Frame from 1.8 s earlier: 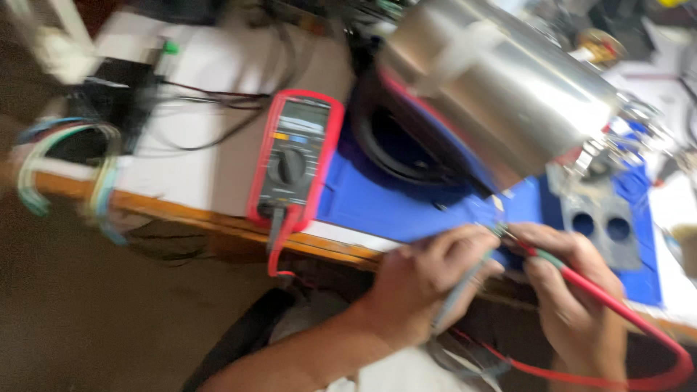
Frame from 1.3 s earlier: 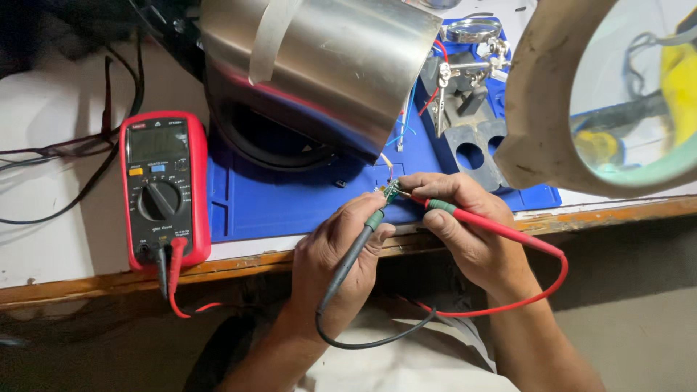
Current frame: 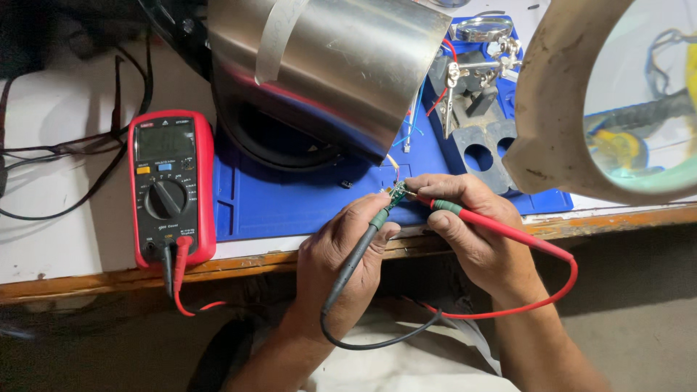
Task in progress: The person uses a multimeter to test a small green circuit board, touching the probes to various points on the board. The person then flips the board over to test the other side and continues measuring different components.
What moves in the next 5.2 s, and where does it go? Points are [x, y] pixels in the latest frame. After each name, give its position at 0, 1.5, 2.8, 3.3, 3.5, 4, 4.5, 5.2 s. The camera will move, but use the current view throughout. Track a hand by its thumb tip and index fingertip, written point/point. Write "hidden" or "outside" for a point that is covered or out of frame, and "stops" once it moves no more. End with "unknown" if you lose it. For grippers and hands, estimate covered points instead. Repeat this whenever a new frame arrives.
black multimeter probe: [363, 245] [378, 244] [355, 246] [353, 240] [356, 240] [356, 237] [347, 237] [358, 233]
red multimeter probe: [487, 222] [479, 209] [493, 233] [500, 238] [509, 241] [490, 244] [491, 237] [481, 243]
left hand: [393, 235]/[387, 205] [403, 231]/[389, 206] [386, 241]/[381, 209] [385, 227]/[381, 205] [388, 227]/[380, 203] [387, 223]/[380, 201] [381, 221]/[374, 196] [400, 230]/[393, 190]
right hand: [432, 219]/[422, 196] [444, 211]/[441, 195] [444, 221]/[429, 191] [462, 216]/[451, 181] [473, 218]/[456, 180] [448, 218]/[436, 186] [443, 215]/[432, 179] [435, 220]/[427, 178]

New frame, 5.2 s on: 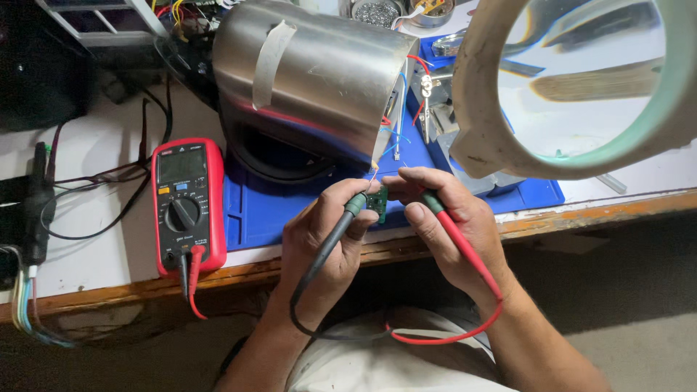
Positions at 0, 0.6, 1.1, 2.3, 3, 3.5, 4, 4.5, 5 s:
black multimeter probe: [339, 229] [340, 213] [335, 207] [338, 206] [337, 206] [343, 200] [359, 202] [367, 198] [365, 201]
red multimeter probe: [454, 233] [458, 247] [456, 241] [461, 241] [461, 242] [462, 230] [471, 222] stops
left hand: [374, 222]/[370, 190] [377, 213]/[373, 191] [373, 211]/[373, 190] [375, 215]/[371, 193] [377, 214]/[372, 195] [373, 203]/[373, 202] [387, 217]/[371, 204] [389, 208]/[375, 203] [391, 213]/[371, 209]
right hand: [410, 214]/[403, 179] [396, 235]/[393, 209] [398, 229]/[399, 201] [400, 227]/[401, 203] [401, 228]/[401, 204] [410, 216]/[413, 199] [425, 211]/[436, 192] [425, 212]/[434, 195] [423, 216]/[436, 201]

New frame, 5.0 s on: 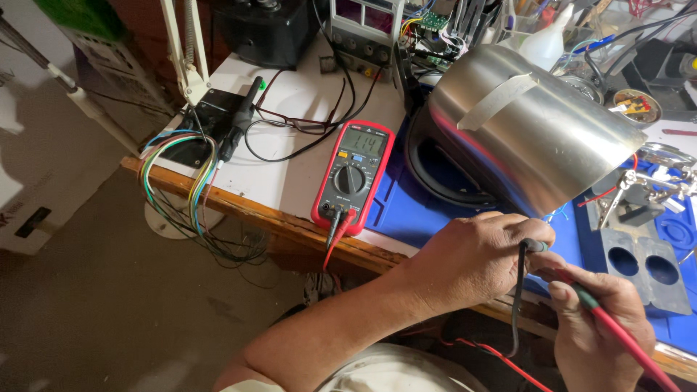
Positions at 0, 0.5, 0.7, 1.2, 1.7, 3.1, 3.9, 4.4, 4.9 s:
black multimeter probe: [533, 246] [525, 250] [506, 242] [509, 238] [509, 238] [533, 244] [538, 261] [474, 271] [486, 288]
red multimeter probe: [610, 323] [616, 344] [613, 337] [607, 337] [602, 335] [598, 325] [624, 342] [631, 330] [642, 325]
left hand: [558, 268]/[534, 256] [532, 267]/[549, 259] [548, 266]/[541, 251] [552, 264]/[538, 244] [551, 264]/[538, 245] [552, 272]/[538, 249] [528, 285]/[553, 265] [503, 261]/[521, 245] [496, 281]/[520, 252]
right hand: [558, 288]/[576, 281] [561, 299]/[561, 285] [549, 293]/[558, 276] [548, 293]/[556, 273] [544, 292]/[553, 271] [553, 289]/[568, 279] [576, 300]/[577, 288] [567, 283]/[564, 270] [577, 280]/[566, 263]

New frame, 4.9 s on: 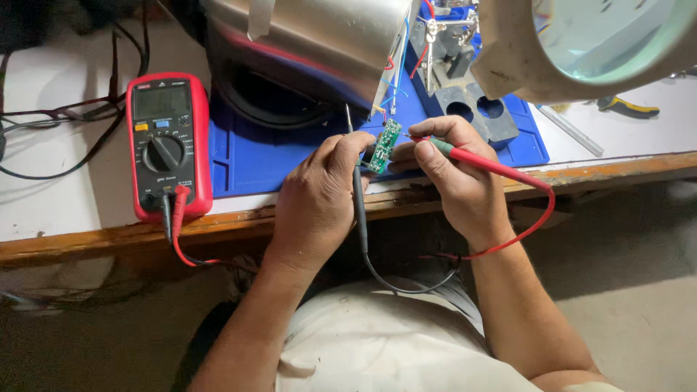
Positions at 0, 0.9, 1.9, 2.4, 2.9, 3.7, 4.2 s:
small green circuit board: [384, 147] [392, 150] [394, 148] [395, 147] [393, 144] [391, 140] [371, 124]
black multimeter probe: [358, 196] [367, 206] [366, 204] [364, 203] [364, 205] [356, 211] [330, 192]
red multimeter probe: [481, 162] [463, 177] [468, 176] [463, 178] [478, 176] [468, 189] [466, 184]
left hand: [367, 184]/[369, 146] [386, 189]/[377, 179] [393, 187]/[374, 165] [390, 186]/[376, 170] [387, 182]/[375, 171] [372, 173]/[360, 169] [354, 154]/[353, 156]
right hand: [421, 148]/[411, 137] [411, 157]/[411, 142] [413, 156]/[411, 141] [412, 154]/[409, 137] [417, 153]/[415, 139] [422, 157]/[424, 154] [414, 154]/[415, 147]

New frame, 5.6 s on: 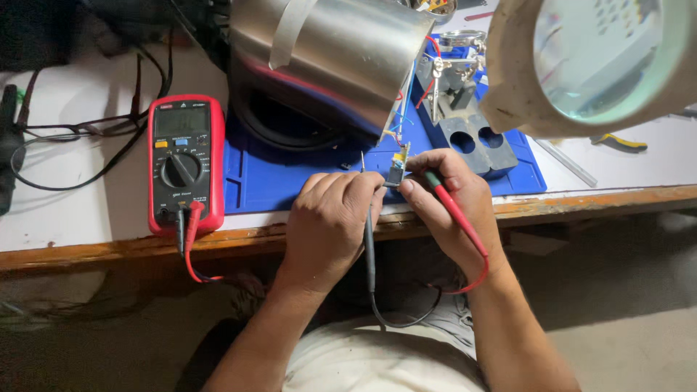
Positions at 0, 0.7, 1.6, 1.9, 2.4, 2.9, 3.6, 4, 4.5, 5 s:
black multimeter probe: [368, 231] [359, 238] [307, 211] [313, 208] [320, 212] [324, 213] [326, 215] [328, 215] stops
red multimeter probe: [452, 207] [471, 193] [473, 189] [466, 195] [452, 203] [460, 199] [469, 187] [464, 188] [443, 200] [452, 202]
left hand: [378, 188]/[379, 191] [374, 194]/[374, 193] [321, 172]/[325, 163] [326, 173]/[329, 161] [335, 176]/[337, 165] [339, 179]/[340, 168] [340, 179]/[343, 171] [343, 180]/[344, 171] stops
right hand: [406, 189]/[412, 172] [415, 189]/[421, 168] [418, 190]/[423, 164] [415, 190]/[423, 167] [410, 191]/[419, 166] [413, 189]/[416, 165] [417, 186]/[418, 154] [415, 187]/[417, 153] [404, 189]/[409, 150] [411, 180]/[417, 148]

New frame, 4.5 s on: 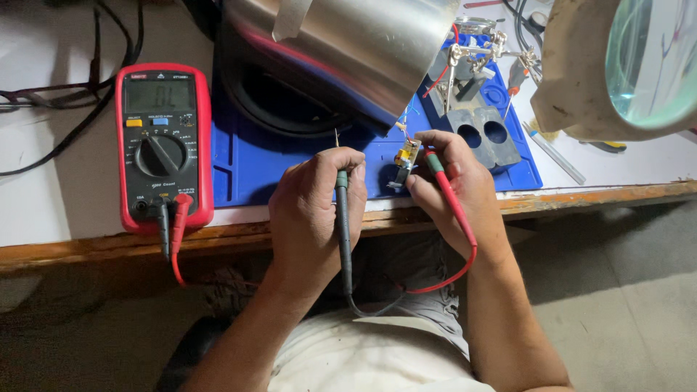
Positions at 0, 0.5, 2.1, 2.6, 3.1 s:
black multimeter probe: [343, 213] [345, 212] [65, 1] hidden hidden
red multimeter probe: [451, 196] [462, 198] [82, 18] [150, 57] hidden
left hand: [359, 174]/[362, 169] [359, 173]/[362, 167] [68, 65]/[29, 54] [146, 112]/[122, 128] outside
right hand: [412, 183]/[418, 142] [423, 175]/[428, 141] [401, 337]/[388, 296] [482, 357]/[496, 332] unknown

